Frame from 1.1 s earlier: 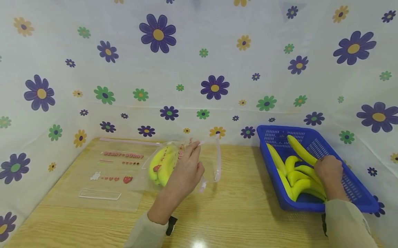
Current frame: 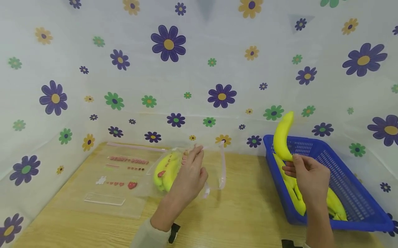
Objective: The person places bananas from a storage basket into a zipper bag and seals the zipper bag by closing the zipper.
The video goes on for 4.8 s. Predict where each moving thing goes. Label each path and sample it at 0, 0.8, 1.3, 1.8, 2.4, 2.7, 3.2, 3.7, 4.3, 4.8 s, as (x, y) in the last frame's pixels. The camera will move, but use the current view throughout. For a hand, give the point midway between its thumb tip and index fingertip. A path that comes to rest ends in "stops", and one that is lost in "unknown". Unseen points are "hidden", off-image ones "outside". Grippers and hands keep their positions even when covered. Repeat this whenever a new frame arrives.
slim yellow banana: (281, 138) (240, 159) (227, 172) (218, 171) (215, 169) (210, 169) (206, 172) (205, 179) (206, 184) (207, 188)
right hand: (281, 153) (248, 167) (237, 175) (225, 179) (223, 177) (217, 178) (214, 176) (211, 179) (210, 179) (209, 181)

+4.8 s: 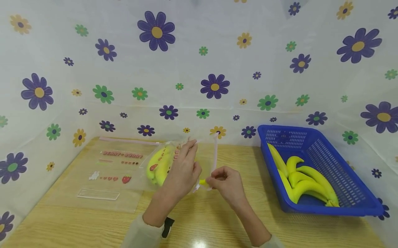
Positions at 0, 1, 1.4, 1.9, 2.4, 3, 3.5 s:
right hand: (203, 174) (206, 173) (208, 174) (210, 173) (220, 164) (247, 156) (272, 152)

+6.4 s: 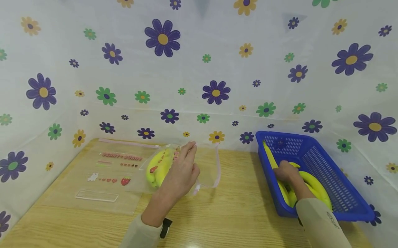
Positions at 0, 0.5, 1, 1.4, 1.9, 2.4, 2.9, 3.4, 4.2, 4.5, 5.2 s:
large yellow banana: (271, 158) (271, 154) (272, 153) (281, 145) (274, 144) (243, 162) (229, 172) (222, 174) (213, 174) (211, 173) (207, 178)
right hand: (268, 169) (267, 165) (268, 161) (273, 156) (263, 152) (240, 158) (230, 168) (222, 172) (212, 182) (209, 180) (208, 174)

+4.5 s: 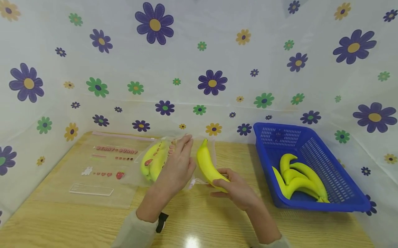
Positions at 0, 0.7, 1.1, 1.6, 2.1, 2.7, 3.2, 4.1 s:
large yellow banana: (207, 167) (203, 172) (202, 173) (200, 176) stops

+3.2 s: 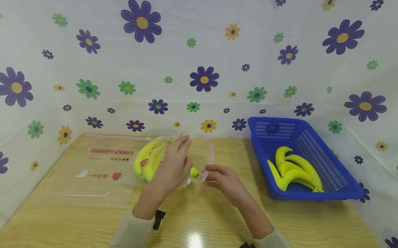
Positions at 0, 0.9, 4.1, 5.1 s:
yellow banana with green tip: (307, 166) (307, 166) hidden (223, 170)

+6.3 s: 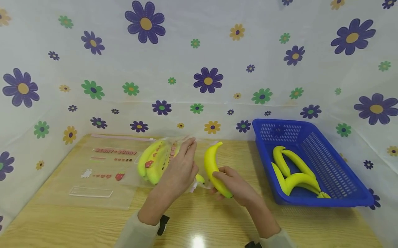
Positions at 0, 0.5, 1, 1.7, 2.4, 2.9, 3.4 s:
yellow banana with green tip: (212, 170) (210, 169) (208, 168) (204, 170) (203, 172) (202, 177) (199, 181)
right hand: (206, 170) (206, 166) (204, 170) (207, 167) (207, 169) (201, 172) (197, 177)

